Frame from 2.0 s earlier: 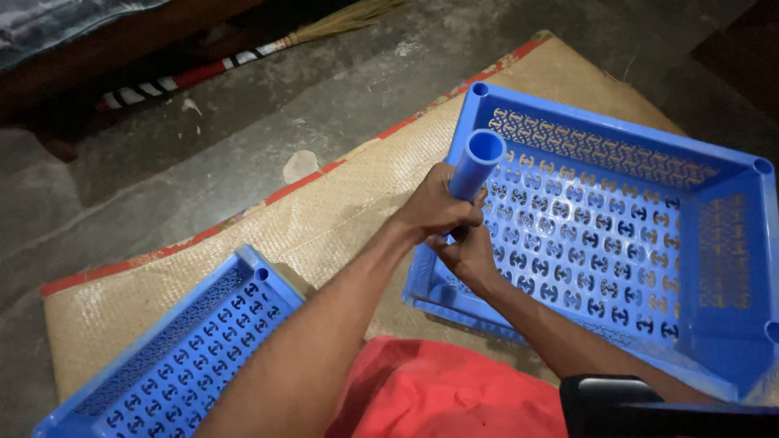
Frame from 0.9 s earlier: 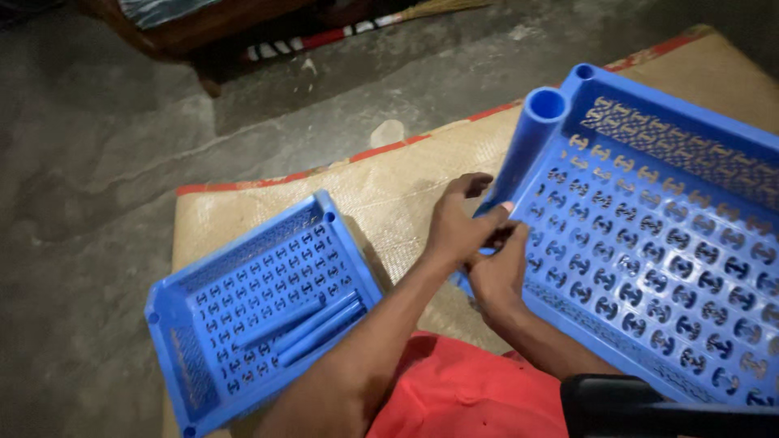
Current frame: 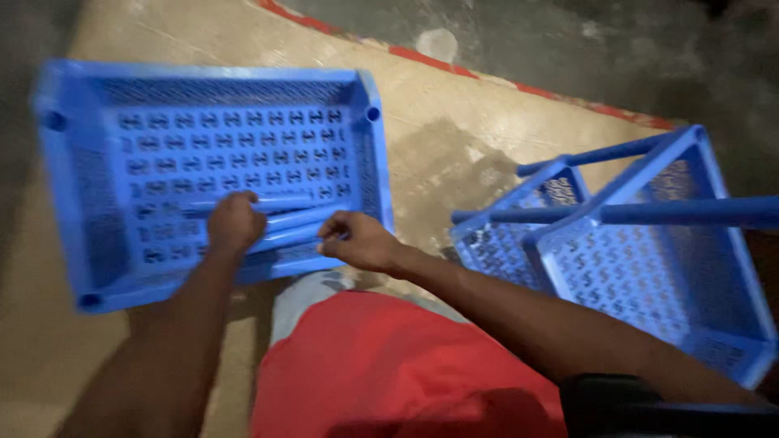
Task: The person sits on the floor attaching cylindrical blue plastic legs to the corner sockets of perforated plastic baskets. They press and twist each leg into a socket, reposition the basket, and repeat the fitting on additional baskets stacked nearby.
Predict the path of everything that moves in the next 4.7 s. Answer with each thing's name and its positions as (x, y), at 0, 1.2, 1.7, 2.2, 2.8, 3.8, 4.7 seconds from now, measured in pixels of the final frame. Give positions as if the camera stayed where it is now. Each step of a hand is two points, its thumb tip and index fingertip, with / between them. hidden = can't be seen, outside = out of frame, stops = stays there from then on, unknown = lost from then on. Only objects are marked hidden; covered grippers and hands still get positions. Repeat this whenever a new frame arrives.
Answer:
blue two-tier basket rack: (627, 262) (627, 262) (627, 262) (642, 306) (645, 279) (645, 288) (642, 294)
blue plastic tube leg: (694, 213) (694, 213) (694, 213) (673, 210) (733, 367) outside outside
blue plastic tube leg: (247, 206) (421, 211) (594, 241) (654, 192) (693, 320) (728, 137) (708, 119)
left hand: (262, 209)/(258, 192) (409, 204)/(412, 193) (556, 223)/(539, 215) (607, 211)/(611, 188) (620, 349)/(627, 317) (736, 135)/(713, 117) (727, 127)/(717, 91)
right hand: (320, 249)/(324, 239) (432, 179)/(428, 172) (540, 225)/(560, 213) (479, 267)/(501, 234) (529, 342)/(523, 326) (566, 182)/(566, 165) (575, 161)/(581, 154)

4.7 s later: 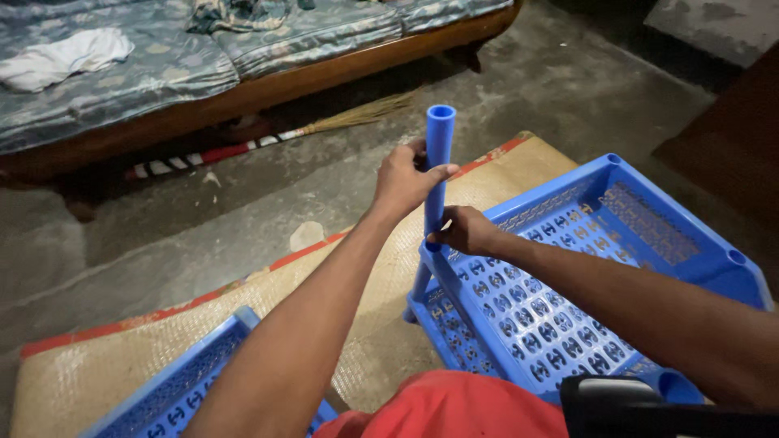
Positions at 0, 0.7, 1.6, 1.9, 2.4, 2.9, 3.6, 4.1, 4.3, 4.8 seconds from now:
blue two-tier basket rack: (584, 286) (569, 285) (579, 293) (582, 296) (584, 298) (587, 298) (582, 296) (559, 277) (539, 262) (547, 258)
blue plastic tube leg: (437, 176) (443, 195) (441, 205) (443, 206) (441, 203) (437, 202) (419, 127) stops
left hand: (455, 169)/(436, 154) (459, 202)/(437, 178) (482, 205)/(455, 199) (467, 210)/(457, 201) (462, 202)/(446, 191) (467, 216)/(448, 209) (466, 310)/(422, 301) (446, 280)/(441, 280) (420, 226)/(405, 225) (426, 336)/(402, 304)
right hand: (432, 241)/(435, 231) (432, 257)/(435, 238) (427, 268)/(430, 239) (429, 273)/(433, 242) (431, 256)/(431, 248) (428, 270)/(434, 237) (467, 293)/(471, 269) (479, 354)/(477, 340) (458, 334)/(459, 317) (504, 364)/(498, 329)

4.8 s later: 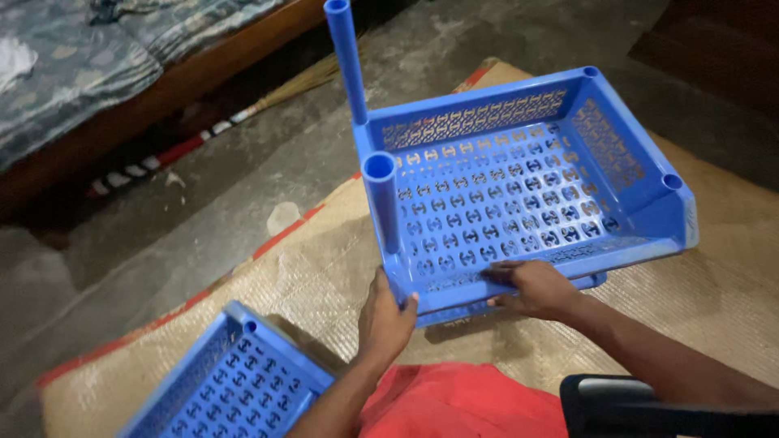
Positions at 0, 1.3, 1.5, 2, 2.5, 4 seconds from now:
blue two-tier basket rack: (517, 195) (487, 224) stops
blue plastic tube leg: hidden (308, 433) (308, 433) outside (362, 404) (741, 210)
left hand: (411, 295)/(383, 268) outside outside outside outside/(334, 411) outside
right hand: (493, 305)/(483, 272) outside/(308, 437) outside outside/(336, 430) (425, 376)/(422, 328) (630, 266)/(651, 250)

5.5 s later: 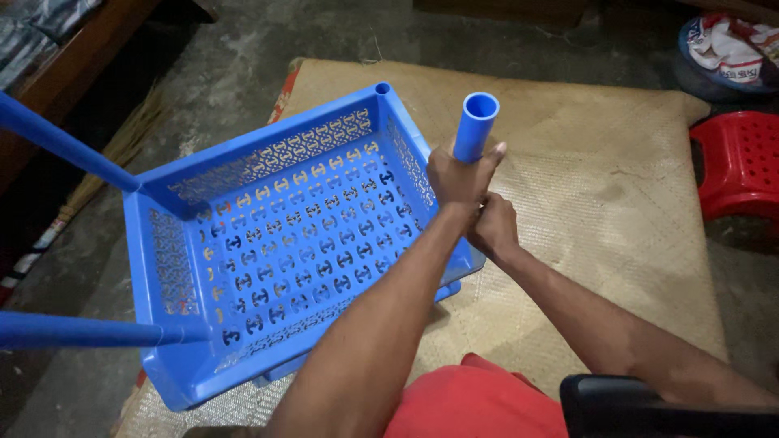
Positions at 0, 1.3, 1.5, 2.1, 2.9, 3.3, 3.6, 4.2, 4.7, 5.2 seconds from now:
blue plastic tube leg: (470, 152) (464, 157) (462, 159) (475, 180) (475, 180) (475, 180) (475, 180) (475, 180) (475, 180) (485, 188)
blue plastic tube leg: outside outside outside outside outside outside outside (327, 258) (318, 97) (365, 119)
left hand: (502, 151)/(477, 159) (470, 197)/(468, 182) (482, 187)/(464, 174) (369, 313)/(351, 295) outside outside outside (303, 230)/(250, 213) (295, 40)/(264, 31) (359, 69)/(337, 62)
right hand: (455, 217)/(468, 206) (444, 226)/(458, 200) (447, 223)/(456, 200) (431, 277)/(437, 270) outside outside outside/(295, 434) (380, 247)/(370, 236) (448, 138)/(449, 113) (498, 175)/(492, 143)

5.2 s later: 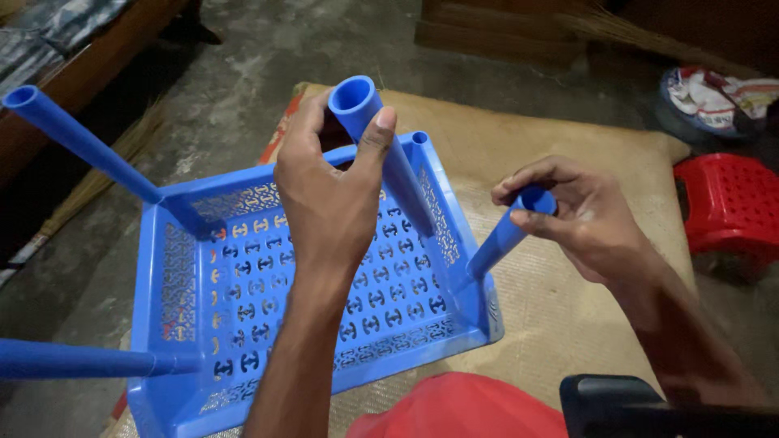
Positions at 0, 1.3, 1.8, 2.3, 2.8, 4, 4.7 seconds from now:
blue plastic tube leg: (505, 234) (526, 320) stops
blue plastic tube leg: (387, 158) (461, 124) (460, 119) (473, 103) (478, 117) (468, 127) (466, 127)
left hand: (391, 111)/(364, 101) (482, 94)/(455, 71) (470, 84)/(461, 54) (501, 60)/(471, 41) (500, 93)/(471, 61) (506, 123)/(478, 134) (477, 169)/(468, 166)
right hand: (519, 220)/(513, 187) (440, 207)/(455, 164) (440, 213)/(444, 159) (447, 217)/(446, 156) (443, 218)/(449, 175) (433, 238)/(464, 190) (434, 242)/(461, 191)

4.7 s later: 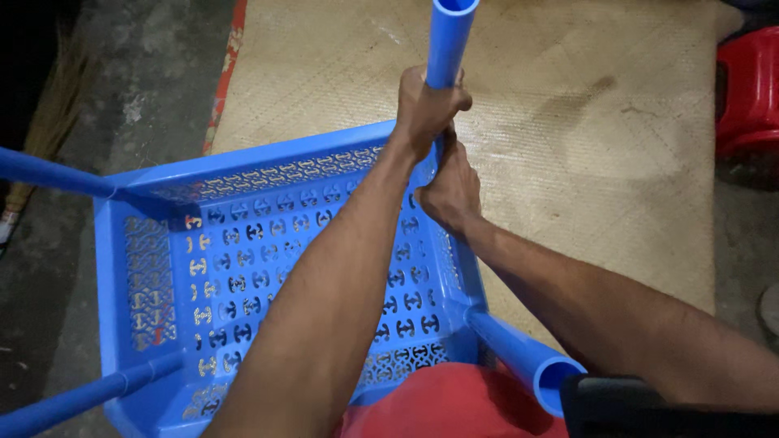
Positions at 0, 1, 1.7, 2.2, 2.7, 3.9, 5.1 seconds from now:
blue plastic tube leg: (442, 73) (435, 65) (424, 39) stops
left hand: (467, 98)/(455, 97) (447, 90)/(449, 93) (385, 217)/(353, 189) (260, 392)/(255, 379) outside outside outside
right hand: (421, 190)/(449, 124) (424, 173)/(436, 130) (381, 206)/(366, 183) (244, 343)/(205, 327) outside outside outside/(278, 434)

